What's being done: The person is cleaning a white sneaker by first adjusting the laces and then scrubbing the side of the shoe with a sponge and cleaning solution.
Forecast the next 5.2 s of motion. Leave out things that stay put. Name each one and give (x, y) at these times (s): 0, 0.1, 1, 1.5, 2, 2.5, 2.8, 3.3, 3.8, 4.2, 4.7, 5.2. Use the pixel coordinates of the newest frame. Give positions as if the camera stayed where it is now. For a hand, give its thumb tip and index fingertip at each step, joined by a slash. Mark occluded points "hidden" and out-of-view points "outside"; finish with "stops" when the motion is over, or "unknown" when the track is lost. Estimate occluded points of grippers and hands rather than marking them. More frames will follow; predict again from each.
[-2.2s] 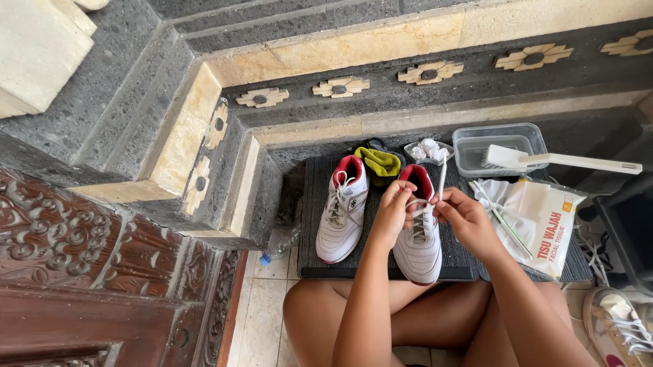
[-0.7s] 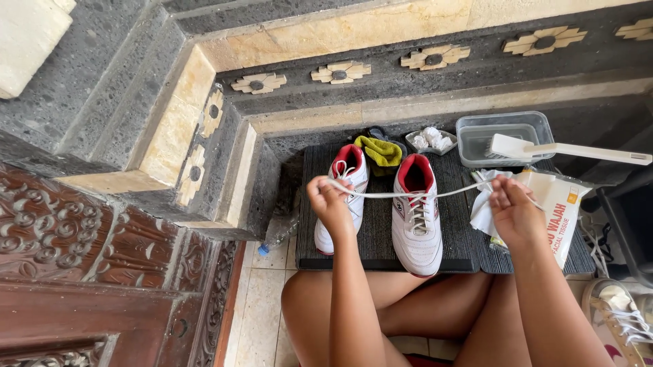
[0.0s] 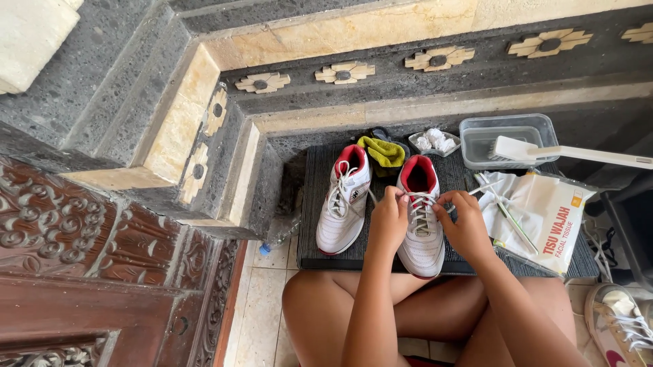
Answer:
yellow and gray cleaning cloth: (383, 150) (383, 150) (383, 150) (383, 150) (383, 150) (383, 150) (383, 150) (383, 150) (383, 150) (383, 150) (382, 148) (469, 150)
left hand: (404, 196)/(402, 198) (402, 197)/(400, 201) (396, 171)/(406, 181) (418, 181)/(420, 168) (418, 186)/(403, 158) (410, 185)/(415, 181) (402, 180)/(416, 171) (403, 184)/(412, 182) (384, 194)/(390, 192) (383, 193)/(387, 192) (390, 164)/(392, 158) (509, 189)/(520, 186)
right hand: (436, 205)/(439, 205) (438, 203)/(441, 205) (467, 165)/(458, 177) (426, 170)/(435, 164) (429, 174)/(424, 172) (427, 189)/(424, 188) (425, 191)/(427, 193) (425, 187)/(433, 189) (443, 194)/(451, 193) (443, 197)/(451, 195) (492, 187)/(470, 190) (557, 172)/(494, 169)

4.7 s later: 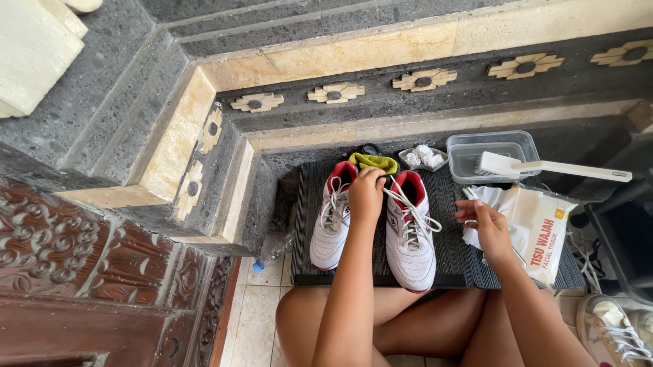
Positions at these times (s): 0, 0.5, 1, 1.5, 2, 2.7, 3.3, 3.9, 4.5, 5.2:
yellow and gray cleaning cloth: (373, 163) (453, 164) (534, 183) (461, 225) (479, 233) (482, 232) (482, 231) (478, 231) (480, 231) (473, 231)
left hand: (382, 179)/(384, 173) (491, 200)/(502, 198) (428, 207)/(411, 200) (394, 198)/(393, 194) (400, 202)/(399, 209) (391, 203)/(391, 201) (396, 202)/(389, 207) (396, 201)/(388, 206) (394, 202)/(386, 208) (388, 200)/(389, 201)
right hand: (480, 200)/(459, 203) (537, 184)/(479, 182) (516, 201)/(532, 159) (467, 182)/(470, 192) (428, 218)/(425, 209) (431, 223)/(420, 217) (434, 230)/(425, 224) (429, 239)/(422, 230) (433, 225)/(422, 214) (427, 238)/(417, 231)

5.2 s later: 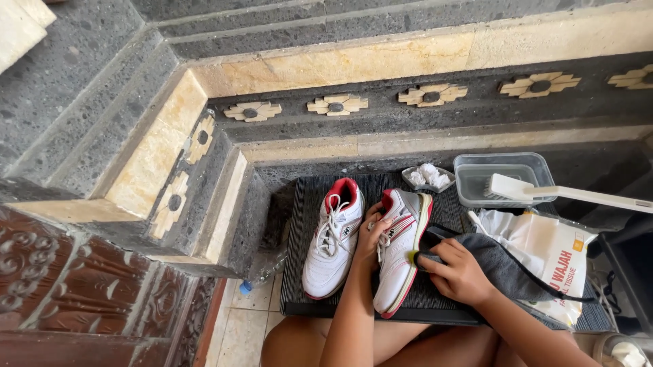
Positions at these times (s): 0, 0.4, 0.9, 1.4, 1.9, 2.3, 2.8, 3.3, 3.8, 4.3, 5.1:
right hand: (432, 265)/(421, 257) (437, 266)/(423, 262) (435, 255)/(423, 243) (436, 253)/(422, 238) (433, 257)/(422, 242) (433, 258)/(421, 242) (441, 245)/(429, 228) (436, 256)/(420, 240) (435, 249)/(426, 224) (445, 241)/(445, 210) (444, 250)/(430, 233)

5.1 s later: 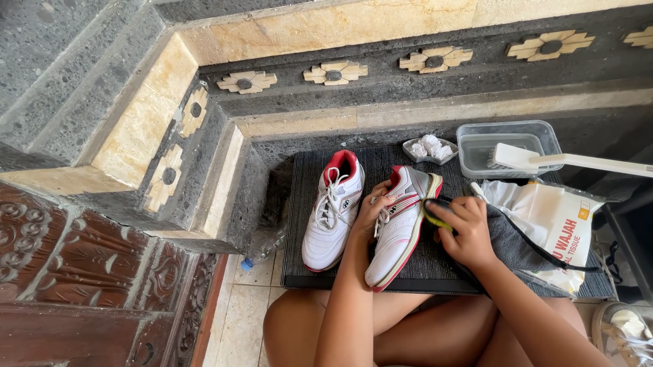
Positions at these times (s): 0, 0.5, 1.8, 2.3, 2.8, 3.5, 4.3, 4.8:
yellow and gray cleaning cloth: (496, 233) (497, 233) (484, 235) (487, 235) (487, 241) (489, 248) (488, 249) (481, 249)
right hand: (442, 224)/(428, 206) (441, 219)/(427, 207) (430, 236)/(412, 229) (438, 229)/(423, 218) (428, 251)/(412, 241) (437, 248)/(416, 235) (424, 260)/(409, 251) (430, 252)/(414, 236)

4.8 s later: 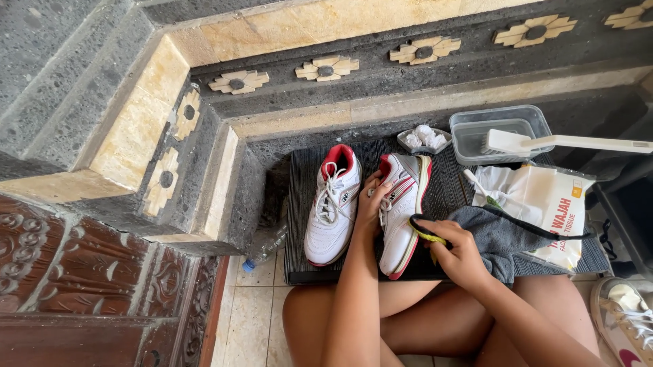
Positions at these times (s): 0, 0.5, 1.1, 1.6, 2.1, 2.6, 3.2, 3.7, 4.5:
yellow and gray cleaning cloth: (483, 233) (482, 238) (482, 234) (485, 226) (490, 227) (492, 224) (493, 224) (499, 228) (495, 232)
right hand: (433, 240)/(416, 225) (421, 262)/(407, 255) (429, 242)/(411, 227) (434, 218)/(416, 197) (430, 221)/(408, 209) (430, 210)/(409, 195) (416, 224)/(399, 214) (420, 226)/(401, 215) (441, 219)/(418, 193)

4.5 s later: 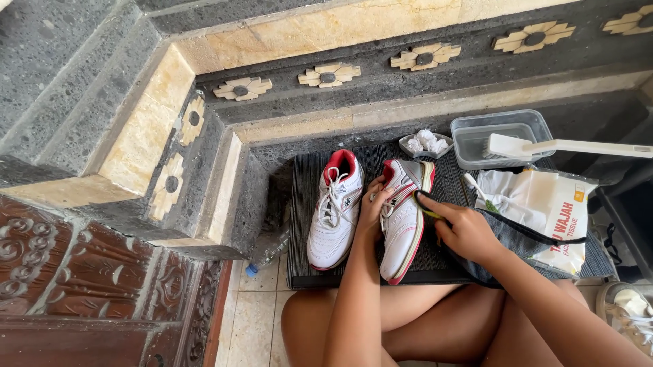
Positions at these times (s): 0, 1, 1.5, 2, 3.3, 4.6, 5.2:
yellow and gray cleaning cloth: (494, 234) (489, 230) (488, 233) (487, 231) (490, 235) (472, 231) (454, 224)
left hand: (396, 189)/(390, 198) (393, 189)/(387, 196) (394, 183)/(385, 196) (396, 190)/(390, 198) (394, 188)/(397, 185) (394, 190)/(391, 194) (395, 191)/(391, 197)
right hand: (441, 222)/(417, 196) (437, 221)/(419, 196) (443, 223)/(422, 200) (440, 247)/(416, 236) (441, 213)/(414, 198) (442, 205)/(427, 185) (447, 195)/(435, 171)

